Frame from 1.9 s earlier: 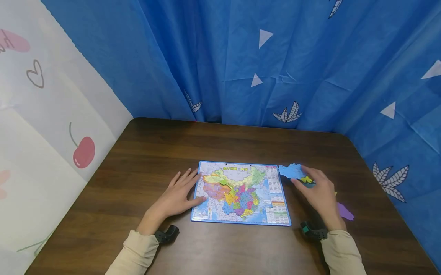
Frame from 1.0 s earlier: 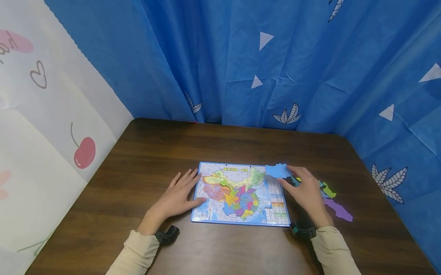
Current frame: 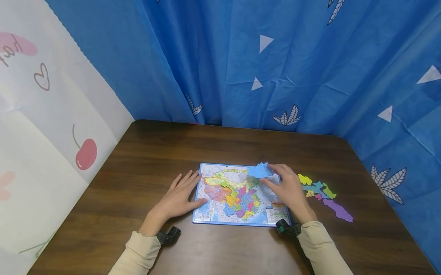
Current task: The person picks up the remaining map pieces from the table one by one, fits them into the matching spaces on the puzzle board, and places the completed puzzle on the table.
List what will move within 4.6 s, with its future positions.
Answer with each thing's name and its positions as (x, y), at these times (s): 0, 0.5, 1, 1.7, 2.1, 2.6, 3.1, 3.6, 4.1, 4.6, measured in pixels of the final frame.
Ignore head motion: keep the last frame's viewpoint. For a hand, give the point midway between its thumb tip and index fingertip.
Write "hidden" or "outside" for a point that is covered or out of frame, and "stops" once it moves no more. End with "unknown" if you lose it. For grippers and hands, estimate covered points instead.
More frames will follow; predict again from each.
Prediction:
light blue map puzzle piece: (260, 171) (252, 171) (246, 170) (237, 171) (231, 172) (226, 171) (220, 174) (215, 176) (213, 177) (213, 178)
right hand: (265, 174) (257, 175) (250, 174) (240, 174) (234, 175) (229, 174) (223, 176) (219, 178) (216, 180) (216, 181)

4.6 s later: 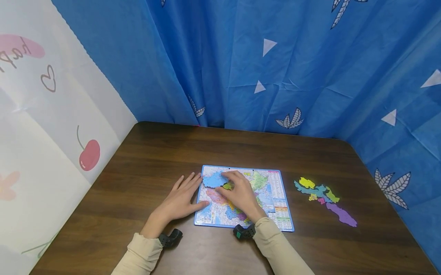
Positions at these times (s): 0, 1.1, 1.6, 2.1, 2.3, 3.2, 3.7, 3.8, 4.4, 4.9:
right hand: (218, 183) (217, 187) (217, 186) (221, 186) (220, 186) (218, 187) (218, 187) (218, 187) (221, 187) (228, 187)

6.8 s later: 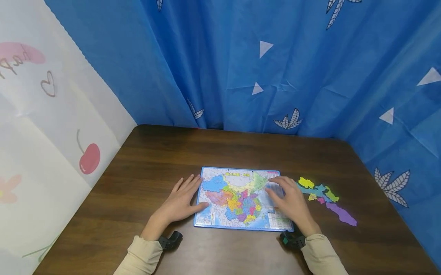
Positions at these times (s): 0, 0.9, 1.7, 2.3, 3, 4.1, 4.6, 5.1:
right hand: (268, 188) (280, 186) (291, 183) (304, 181) (314, 183) (313, 185) (312, 183) (310, 182)

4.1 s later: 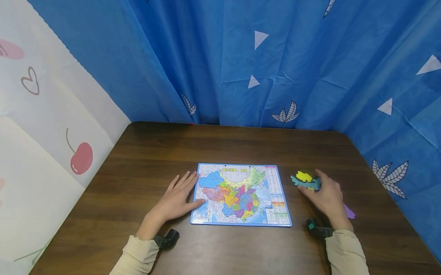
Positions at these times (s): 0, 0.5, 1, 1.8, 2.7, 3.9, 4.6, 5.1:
long teal map puzzle piece: (308, 185) (308, 183) (306, 183) (304, 180) (291, 184) (287, 181) stops
right hand: (310, 179) (310, 177) (308, 177) (306, 175) (293, 186) stops

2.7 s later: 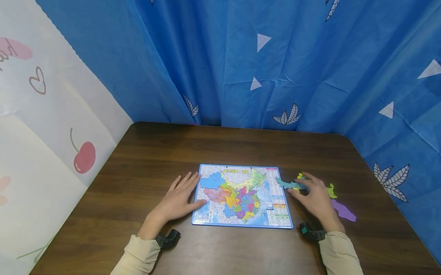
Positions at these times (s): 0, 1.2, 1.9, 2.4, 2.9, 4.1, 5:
long teal map puzzle piece: (293, 185) (289, 183) (289, 184) (288, 184) (286, 182) (277, 179) (268, 176)
right hand: (295, 187) (295, 186) (295, 184) (295, 185) (293, 183) (283, 181) (273, 179)

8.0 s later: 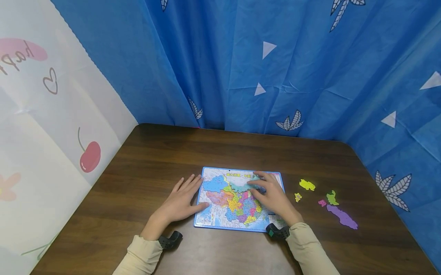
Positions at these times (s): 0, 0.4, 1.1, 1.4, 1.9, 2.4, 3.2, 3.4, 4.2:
right hand: (249, 189) (250, 190) (244, 189) (238, 192) (237, 194) (237, 195) (236, 195) (237, 195) (242, 192)

